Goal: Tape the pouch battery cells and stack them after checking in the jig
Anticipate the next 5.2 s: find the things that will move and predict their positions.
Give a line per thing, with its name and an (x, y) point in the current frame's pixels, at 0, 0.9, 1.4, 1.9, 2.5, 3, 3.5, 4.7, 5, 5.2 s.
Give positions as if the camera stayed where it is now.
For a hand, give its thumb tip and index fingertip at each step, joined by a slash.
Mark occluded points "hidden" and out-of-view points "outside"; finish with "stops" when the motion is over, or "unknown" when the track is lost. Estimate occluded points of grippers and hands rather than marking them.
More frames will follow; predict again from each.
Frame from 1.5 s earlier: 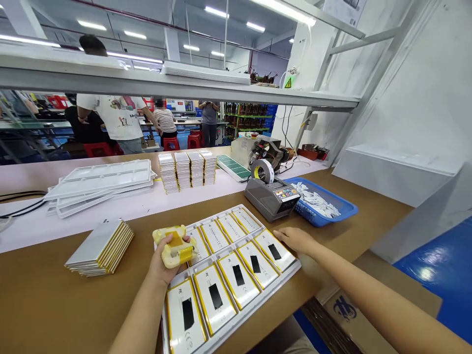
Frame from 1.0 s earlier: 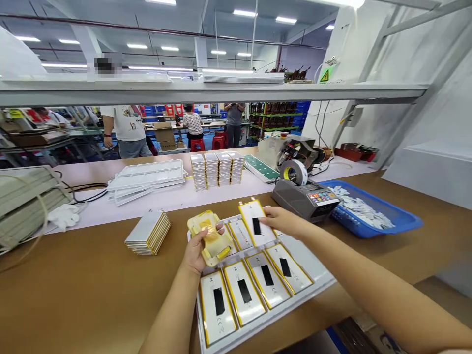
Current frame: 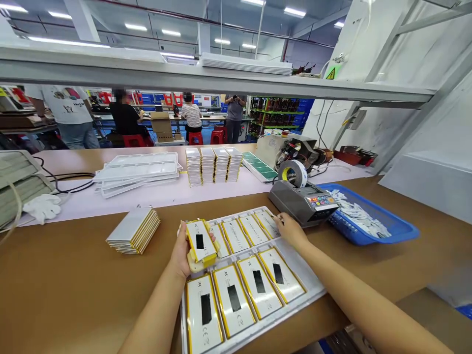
yellow plastic jig: (199, 248) (198, 254) (198, 254) (191, 254) (184, 253) (185, 250) (138, 213) (204, 244) stops
pouch cell with black tape: (200, 240) (197, 248) (198, 248) (191, 248) hidden hidden hidden hidden hidden hidden
plain silver pouch cell: (268, 222) (268, 222) (268, 222) (237, 231) (182, 245) (188, 243) hidden (131, 223) stops
pouch cell with black tape: (281, 274) (281, 274) (281, 274) (281, 274) (281, 274) (281, 274) (281, 274) (281, 274) (281, 274) (279, 313)
thin black tool: (278, 218) hidden hidden hidden hidden (258, 250) (261, 253) hidden hidden hidden
left hand: (189, 224)/(209, 228) (188, 228)/(209, 235) (185, 227)/(208, 233) (178, 233)/(200, 235) (156, 238)/(189, 227) (188, 243)/(195, 232) (143, 226)/(134, 210) (199, 230)/(211, 229) stops

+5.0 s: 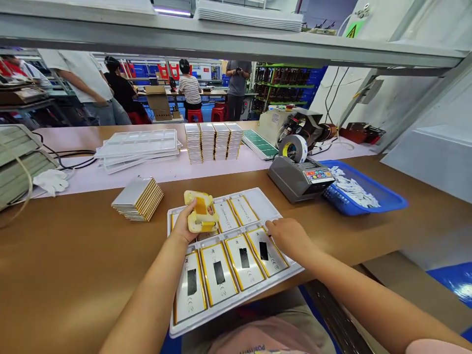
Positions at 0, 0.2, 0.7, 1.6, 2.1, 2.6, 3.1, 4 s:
yellow plastic jig: (201, 211) (201, 214) (194, 220) (186, 216) (189, 223) (195, 223) (191, 223) (186, 215)
pouch cell with black tape: (266, 252) (267, 251) (206, 205) (187, 211) hidden hidden hidden hidden
plain silver pouch cell: (244, 209) (244, 209) (244, 209) (241, 211) (188, 213) (200, 213) (193, 215) (189, 210)
left hand: (198, 201)/(208, 200) (196, 200)/(209, 201) (185, 203)/(204, 199) (171, 199)/(190, 197) (170, 204)/(192, 197) (188, 205)/(203, 202) (180, 207)/(200, 200) (189, 207)/(192, 199)
right hand: (275, 228)/(273, 230) (265, 232)/(269, 239) (211, 199)/(212, 200) (243, 198)/(245, 206) (191, 205)/(197, 207) (201, 209)/(206, 209) (196, 213)/(195, 211) (251, 242)/(254, 249)

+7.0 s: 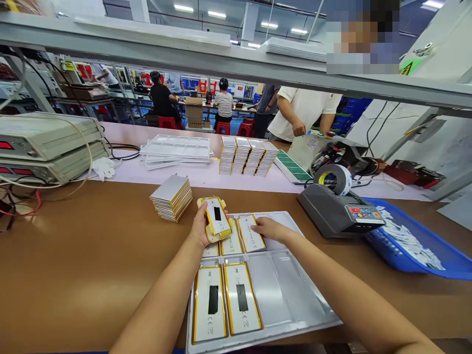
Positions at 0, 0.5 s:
plain silver pouch cell: (251, 233) (216, 219)
right hand: (254, 225)/(254, 231) (219, 216)/(223, 216)

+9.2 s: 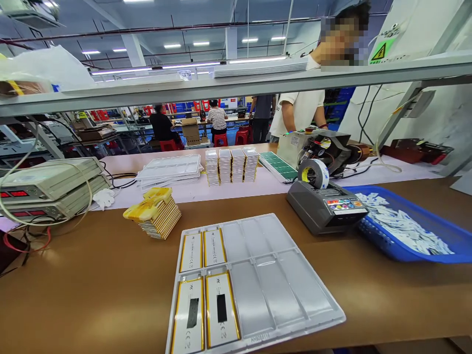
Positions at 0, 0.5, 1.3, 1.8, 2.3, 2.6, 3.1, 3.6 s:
yellow plastic jig: (147, 205) (162, 199) (197, 224) (216, 237) (218, 238) (218, 240) (208, 237) (208, 237)
pouch cell with black tape: (221, 308) (221, 308) (221, 308) (221, 308) (234, 284) (217, 239) (181, 233) (182, 232)
thin black tool: hidden hidden (262, 265) (251, 266) hidden hidden hidden hidden

